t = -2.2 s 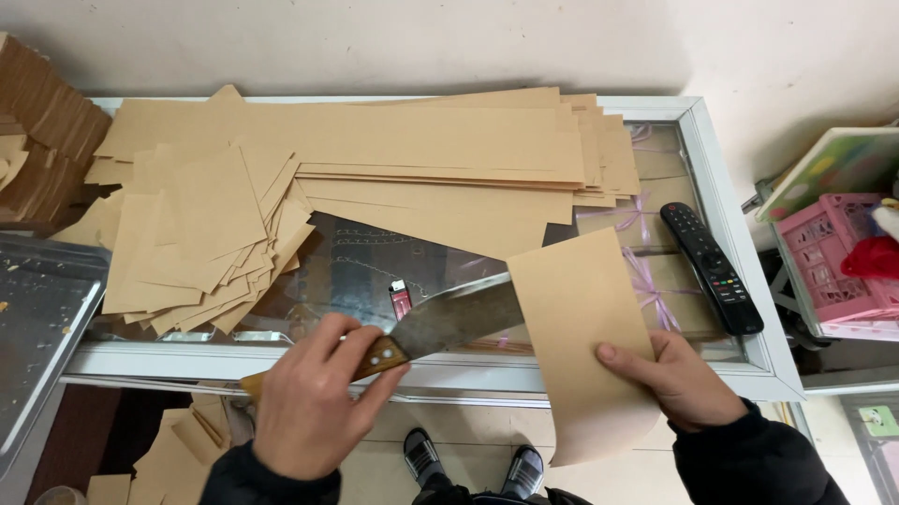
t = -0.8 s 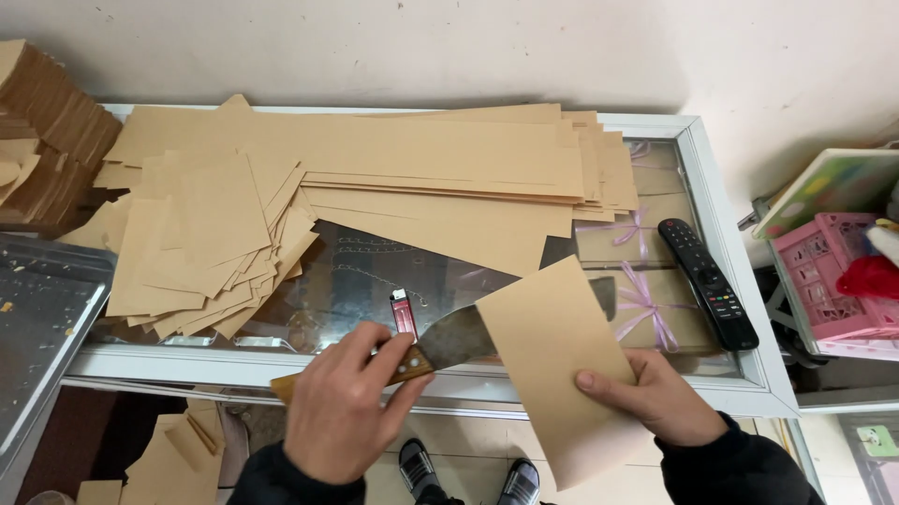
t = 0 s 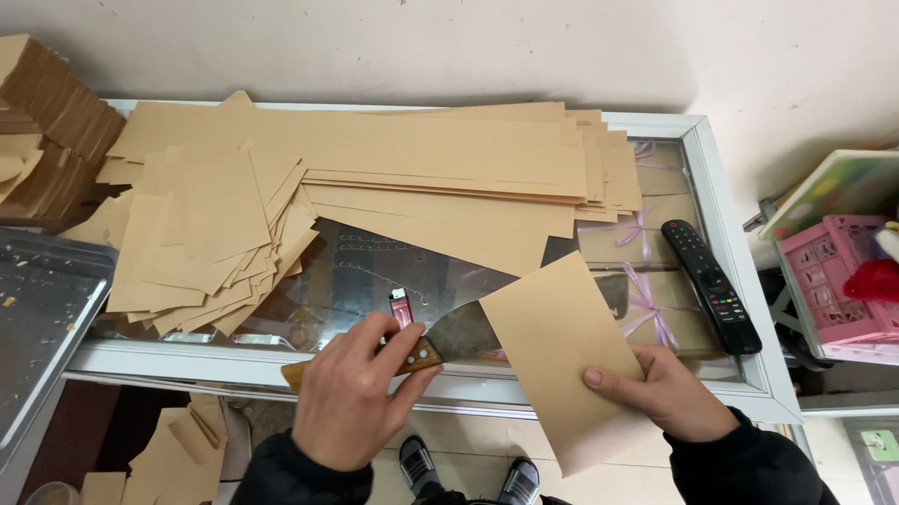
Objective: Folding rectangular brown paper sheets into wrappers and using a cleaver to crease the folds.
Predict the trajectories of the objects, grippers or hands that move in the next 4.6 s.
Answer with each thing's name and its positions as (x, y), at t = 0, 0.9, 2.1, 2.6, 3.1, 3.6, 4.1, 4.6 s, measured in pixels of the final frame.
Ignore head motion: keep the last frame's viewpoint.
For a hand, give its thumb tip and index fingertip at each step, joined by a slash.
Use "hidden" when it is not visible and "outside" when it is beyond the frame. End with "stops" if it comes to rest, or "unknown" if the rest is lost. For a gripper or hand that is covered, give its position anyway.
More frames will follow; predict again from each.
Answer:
wooden-handled cleaver: (461, 334) (446, 336) (456, 345) (426, 354) (424, 353) (439, 353) (455, 351) (456, 343)
brown paper sheet: (566, 359) (571, 360) (570, 366) (575, 363) (593, 365) (571, 368) (558, 371) (555, 368)
left hand: (433, 368)/(414, 334) (423, 371)/(404, 337) (429, 382)/(408, 343) (402, 394)/(383, 350) (400, 388)/(381, 345) (411, 388)/(394, 344) (429, 385)/(411, 340) (436, 376)/(416, 336)
right hand: (587, 376)/(570, 375) (592, 374)/(576, 374) (592, 375)/(574, 377) (599, 380)/(580, 382) (617, 384)/(600, 384) (599, 386)/(582, 389) (587, 387)/(565, 386) (582, 382)/(559, 377)

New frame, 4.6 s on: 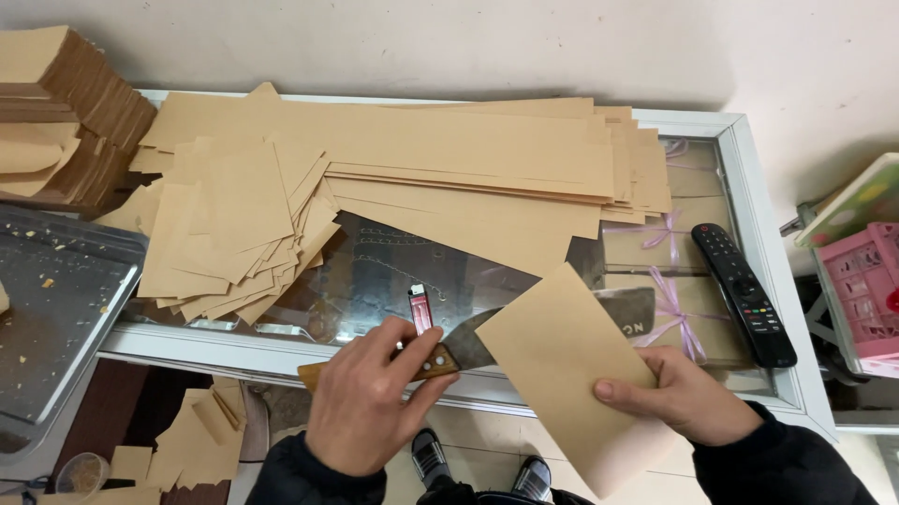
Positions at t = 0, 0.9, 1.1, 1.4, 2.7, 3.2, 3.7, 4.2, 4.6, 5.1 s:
wooden-handled cleaver: (472, 344) (475, 345) (450, 339) (473, 339) (448, 336) (423, 337) (407, 335) (403, 310) (385, 275) (327, 272)
brown paper sheet: (572, 373) (575, 368) (590, 366) (568, 373) (572, 379) (559, 382) (531, 388) (508, 383) (527, 376) (556, 280)
left hand: (450, 377)/(432, 335) (448, 371)/(432, 331) (419, 369)/(404, 326) (451, 372)/(434, 331) (419, 370)/(405, 326) (398, 371)/(381, 328) (382, 369)/(368, 326) (378, 339)/(369, 297) (360, 311)/(348, 275) (319, 314)/(301, 288)
right hand: (600, 390)/(576, 382) (604, 388)/(582, 384) (620, 388)/(602, 390) (601, 394)/(578, 387) (600, 400)/(577, 394) (586, 400)/(566, 393) (560, 405)/(546, 405) (530, 405)/(525, 403) (554, 395)/(542, 390) (550, 273)/(554, 264)

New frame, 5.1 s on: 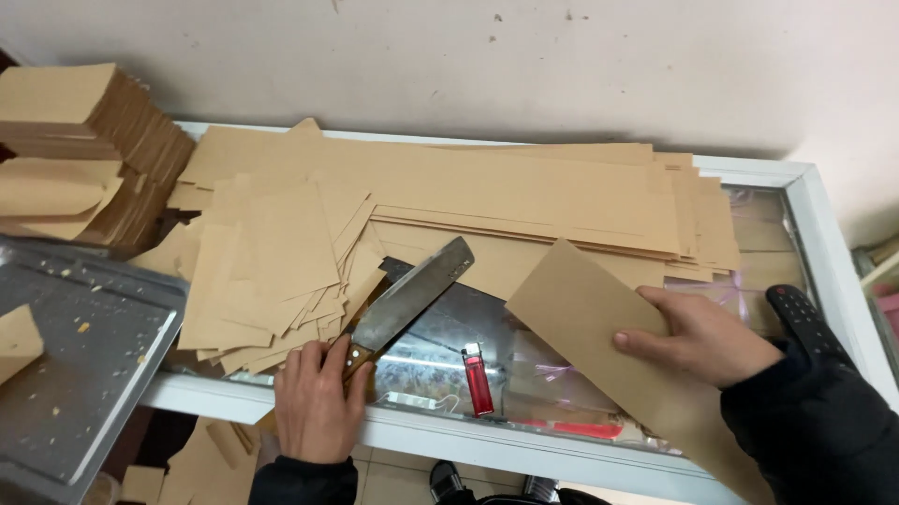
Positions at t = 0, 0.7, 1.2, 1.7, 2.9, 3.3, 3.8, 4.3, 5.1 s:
red lighter: (476, 380) (450, 353) (425, 351) stops
brown paper sheet: (625, 344) (628, 331) (581, 317) (471, 333) (565, 379) (572, 378) stops
left hand: (367, 367)/(348, 338) (482, 398)/(481, 379) (591, 425)/(572, 342) (426, 344)/(416, 301) (584, 427)/(601, 358) (654, 452)/(608, 365) (545, 396)/(538, 338) (516, 397)/(519, 344) (517, 397)/(520, 346)
right hand: (620, 338)/(620, 323) (650, 297)/(628, 259) (627, 360)/(598, 294) (602, 385)/(614, 299) (638, 372)/(627, 389) (641, 366)/(629, 390) (630, 379)/(641, 398) stops

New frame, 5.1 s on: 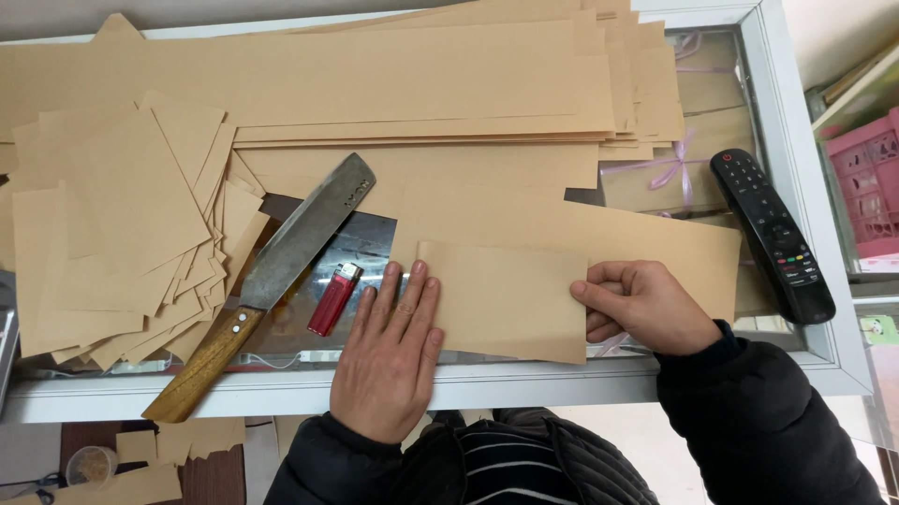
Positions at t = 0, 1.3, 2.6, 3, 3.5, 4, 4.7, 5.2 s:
red lighter: (334, 299) (334, 299) (348, 283) (401, 286) (402, 264) (407, 263) (407, 231) (412, 251)
left hand: (437, 335)/(434, 278) (442, 326)/(436, 273) (342, 313)/(332, 271) (403, 296)/(402, 275) (403, 275)/(407, 263) (405, 269)/(409, 260) (405, 239)/(402, 232) (409, 260)/(408, 253)
right hand: (572, 288)/(581, 304) (577, 272)/(593, 294) (439, 335)/(441, 289) (437, 347)/(430, 292) (437, 346)/(429, 296) (438, 342)/(429, 297) (444, 346)/(434, 299) (445, 346)/(438, 300)

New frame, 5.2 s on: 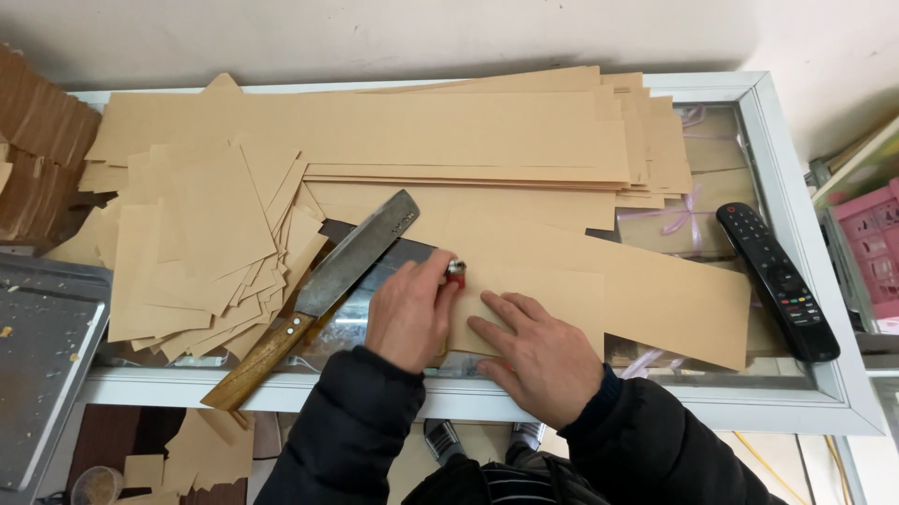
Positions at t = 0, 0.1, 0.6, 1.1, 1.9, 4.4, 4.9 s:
red lighter: (454, 274) (451, 288) (444, 309) (440, 329) (368, 364) stops
brown paper sheet: (527, 313) (527, 313) (527, 313) (527, 313) (531, 309) outside (420, 457)
left hand: (451, 282)/(451, 275) (450, 294)/(452, 285) (447, 325)/(451, 312) (439, 346)/(447, 331) (389, 347)/(364, 290) unknown
right hand: (477, 364)/(473, 321) (475, 364)/(473, 322) (477, 366)/(471, 321) (472, 361)/(472, 320) (565, 312)/(584, 251) outside (412, 488)/(422, 466)

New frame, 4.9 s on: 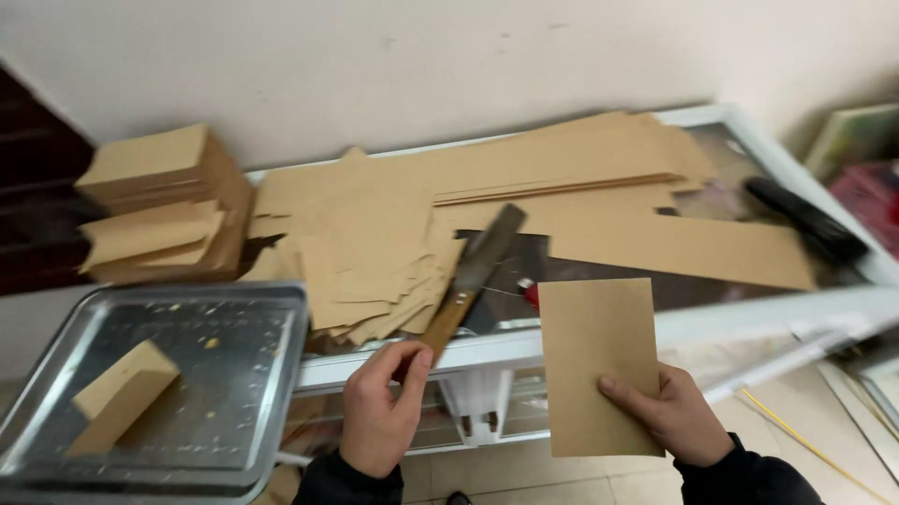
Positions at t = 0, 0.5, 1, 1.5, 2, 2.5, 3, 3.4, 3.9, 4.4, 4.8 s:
wooden-handled cleaver: (465, 285) (470, 281) (455, 291) (470, 313) (454, 334) (452, 335) (453, 334) (491, 328) (518, 316) (494, 324) (497, 325)
brown paper sheet: (601, 366) (619, 296) (673, 317) (663, 322) (650, 319) (647, 320) (648, 318) (622, 321) (616, 331) (627, 329) (629, 331)
left hand: (430, 357)/(433, 360) (453, 332)/(442, 310) (463, 318)/(452, 271) (463, 330)/(445, 306) (445, 347)/(429, 324) (447, 348)/(431, 324) (446, 346)/(430, 322) (484, 342)/(466, 313) (507, 323)/(493, 300) (489, 334)/(472, 306) (490, 335)/(475, 305)
right hand: (608, 381)/(600, 381) (625, 304)/(616, 305) (684, 320)/(665, 326) (673, 319)/(655, 334) (659, 316)/(645, 332) (657, 317)/(644, 331) (659, 315)/(645, 326) (633, 321)/(622, 330) (628, 330)/(624, 347) (637, 327)/(636, 346) (639, 329)/(630, 345)

